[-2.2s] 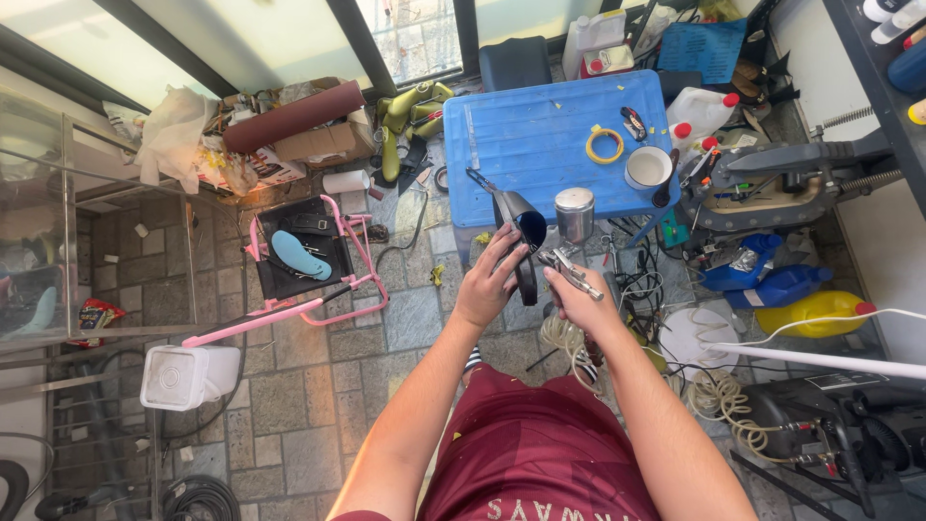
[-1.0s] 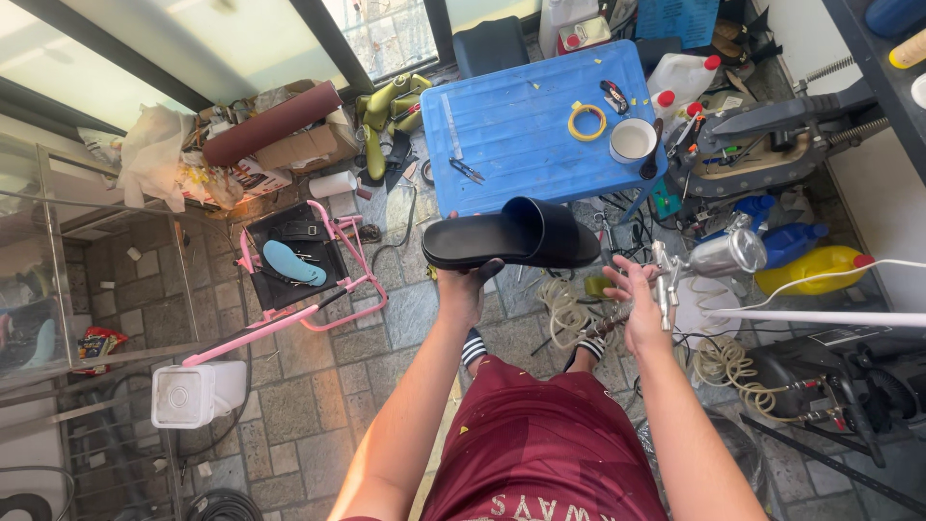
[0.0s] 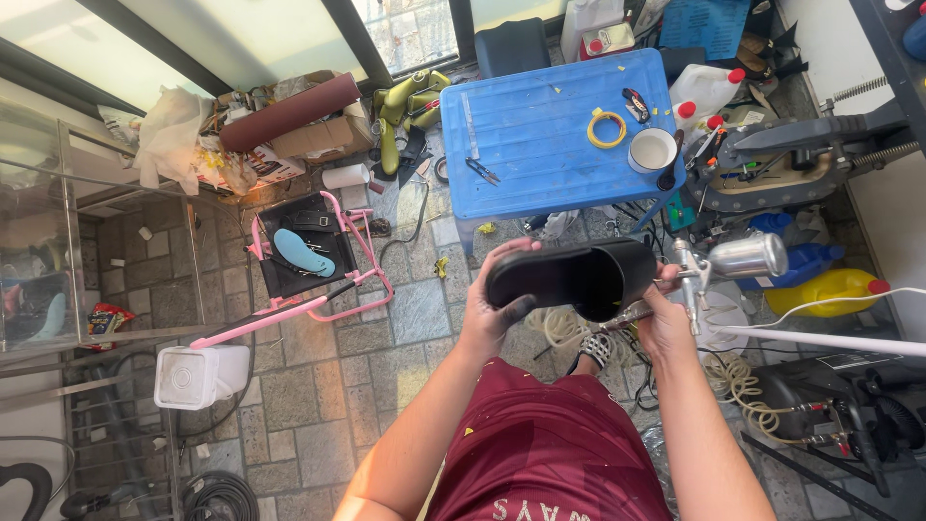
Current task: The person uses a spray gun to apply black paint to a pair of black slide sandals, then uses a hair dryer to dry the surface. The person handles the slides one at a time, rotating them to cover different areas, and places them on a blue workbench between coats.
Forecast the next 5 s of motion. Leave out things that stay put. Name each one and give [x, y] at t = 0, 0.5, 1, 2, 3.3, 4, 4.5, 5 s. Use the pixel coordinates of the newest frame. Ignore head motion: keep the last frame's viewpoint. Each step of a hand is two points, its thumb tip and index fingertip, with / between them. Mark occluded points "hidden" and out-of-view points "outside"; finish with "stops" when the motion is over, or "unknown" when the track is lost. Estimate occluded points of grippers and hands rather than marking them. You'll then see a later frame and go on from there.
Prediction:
black slide sandal: [572, 278] [593, 263] [567, 205] [563, 209] [562, 200] [540, 183] [525, 103] [541, 123]
silver spray gun with paint cup: [702, 275] [750, 270] [626, 268] [651, 253] [601, 279] [733, 340] [723, 321] [759, 307]
left hand: [541, 308]/[527, 254] [535, 291]/[535, 265] [521, 254]/[522, 235] [517, 253]/[516, 237] [507, 235]/[514, 242] [527, 216]/[522, 217] [515, 142]/[505, 155] [580, 306]/[566, 326]
right hand: [643, 283]/[666, 278] [682, 267]/[700, 271] [599, 284]/[597, 297] [618, 262]/[615, 278] [584, 291]/[585, 306] [695, 343]/[690, 339] [688, 328]/[690, 319] [717, 308]/[716, 299]

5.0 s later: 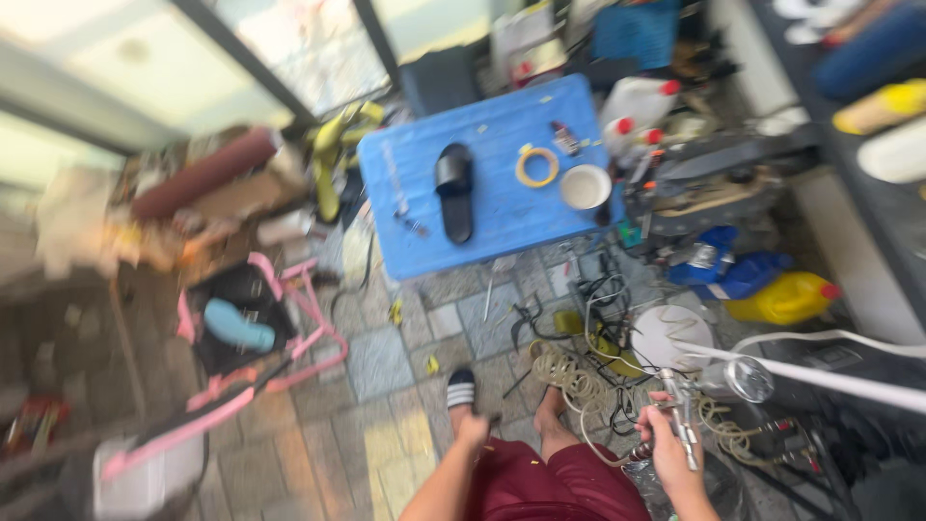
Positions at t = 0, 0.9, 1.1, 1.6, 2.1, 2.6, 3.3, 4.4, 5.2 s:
black slide sandal: hidden outside outside outside outside outside outside [483, 508] outside
silver spray gun with paint cup: [692, 407] outside outside outside outside outside outside outside outside
left hand: [513, 412]/[500, 436] outside outside outside outside outside outside/[534, 481] [481, 510]/[449, 447] [483, 515]/[494, 505]
right hand: [651, 409]/[650, 395] outside outside outside outside outside outside outside outside

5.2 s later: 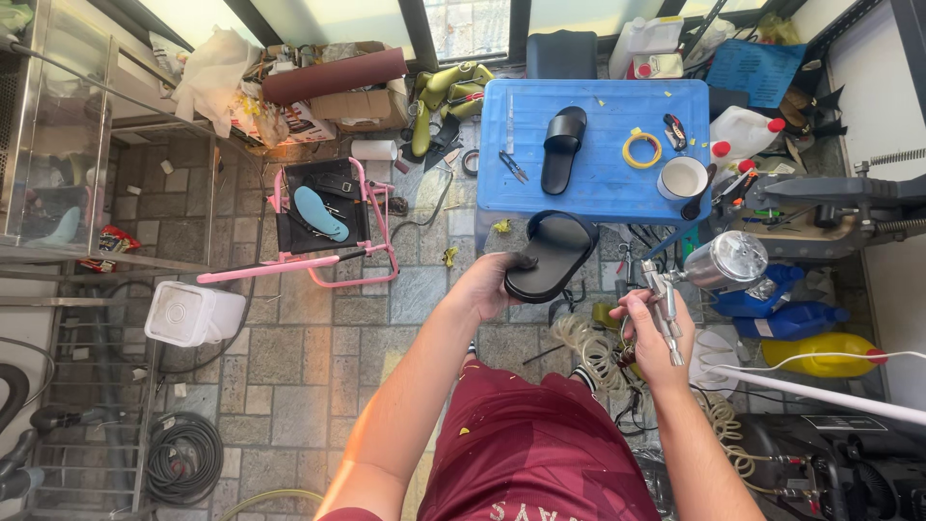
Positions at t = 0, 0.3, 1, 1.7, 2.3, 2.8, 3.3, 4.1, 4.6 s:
black slide sandal: [551, 255] [543, 247] [536, 256] [538, 256] [536, 190] [536, 187] [536, 188] [538, 244] [544, 245]
silver spray gun with paint cup: [673, 294] [669, 292] [592, 253] [599, 254] [595, 241] [585, 237] [583, 239] [593, 240] [587, 235]
left hand: [527, 257]/[534, 258] [522, 254]/[529, 253] [518, 252]/[524, 256] [523, 255]/[527, 255] [529, 257]/[510, 212] [531, 260]/[511, 214] [532, 262]/[511, 214] [528, 246]/[529, 247] [533, 248]/[536, 252]
right hand: [635, 298]/[636, 300] [637, 298]/[635, 300] [574, 267]/[577, 273] [579, 263]/[577, 266] [572, 250]/[572, 263] [562, 247]/[562, 260] [559, 248]/[559, 268] [568, 247]/[570, 261] [564, 242]/[575, 263]

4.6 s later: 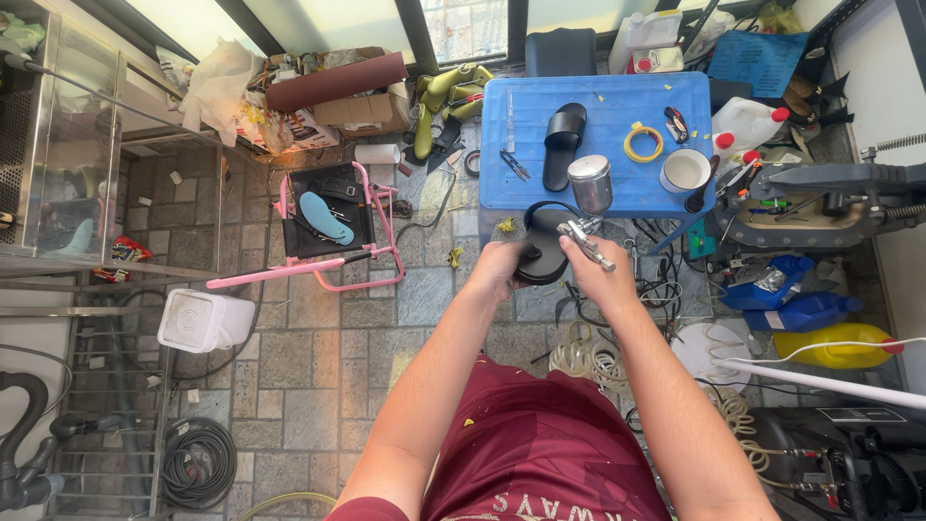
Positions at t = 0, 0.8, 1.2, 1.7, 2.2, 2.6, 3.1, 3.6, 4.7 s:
black slide sandal: [544, 243] [532, 215] [542, 195] [543, 193] [540, 195] [538, 192] [539, 232] stops
silver spray gun with paint cup: [586, 232] [595, 231] [592, 229] [587, 233] [590, 230] [589, 234] [593, 231] [613, 246] [590, 267]
left hand: [533, 247]/[537, 251] [538, 250]/[512, 227] [548, 257]/[523, 218] [547, 259]/[522, 215] [544, 258]/[519, 216] [541, 259]/[516, 216] [530, 251]/[518, 231] [515, 264]/[510, 224] [487, 262]/[511, 223]
right hand: [564, 239]/[576, 260] [577, 243]/[577, 261] [570, 236]/[572, 256] [561, 240]/[560, 257] [564, 239]/[567, 262] [563, 241]/[565, 259] [569, 240]/[573, 260] [585, 256]/[586, 265] [565, 280]/[576, 294]

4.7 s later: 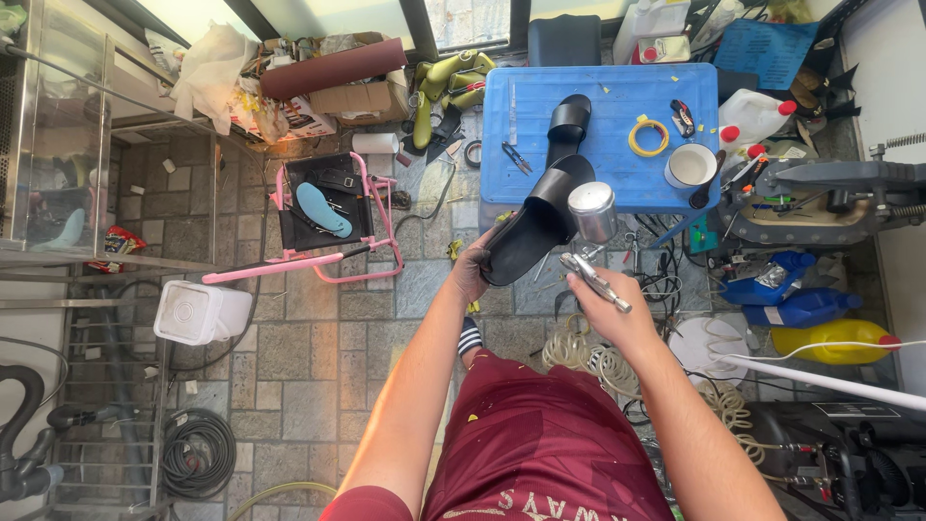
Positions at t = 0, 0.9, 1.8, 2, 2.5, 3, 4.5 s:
black slide sandal: [535, 221] [596, 179] [587, 166] [585, 157] [606, 135] [603, 164] [556, 253]
silver spray gun with paint cup: [593, 263] [717, 259] [697, 223] [707, 226] [726, 229] [745, 212] [672, 266]
left hand: [488, 257]/[512, 217] [579, 202]/[576, 187] [579, 187]/[553, 180] [590, 187]/[554, 162] [613, 159]/[588, 128] [579, 180]/[566, 139] [510, 235]/[520, 192]
right hand: [568, 277]/[579, 290] [691, 269]/[686, 265] [679, 233]/[673, 234] [689, 235]/[682, 237] [705, 239]/[698, 241] [715, 221]/[710, 214] [641, 277]/[643, 292]

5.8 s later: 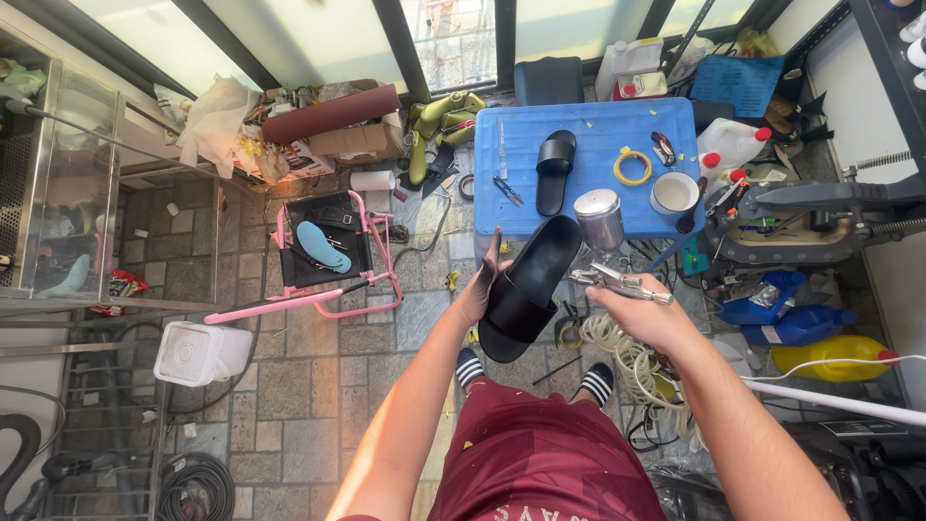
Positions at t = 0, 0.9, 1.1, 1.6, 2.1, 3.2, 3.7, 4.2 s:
silver spray gun with paint cup: [611, 268] [627, 258] [632, 257] [644, 253] [624, 274] [628, 273] [594, 291] [600, 290]
left hand: [484, 260]/[496, 230] [487, 262]/[498, 234] [490, 264]/[500, 236] [493, 264]/[503, 235] [493, 263]/[500, 230] [498, 272]/[505, 230] [494, 263]/[503, 230] [494, 263]/[502, 228]
right hand: [591, 292]/[608, 312] [604, 276]/[615, 296] [608, 273]/[616, 292] [614, 266]/[619, 284] [605, 294]/[618, 307] [606, 291]/[612, 310] [580, 317]/[597, 335] [587, 314]/[594, 322]

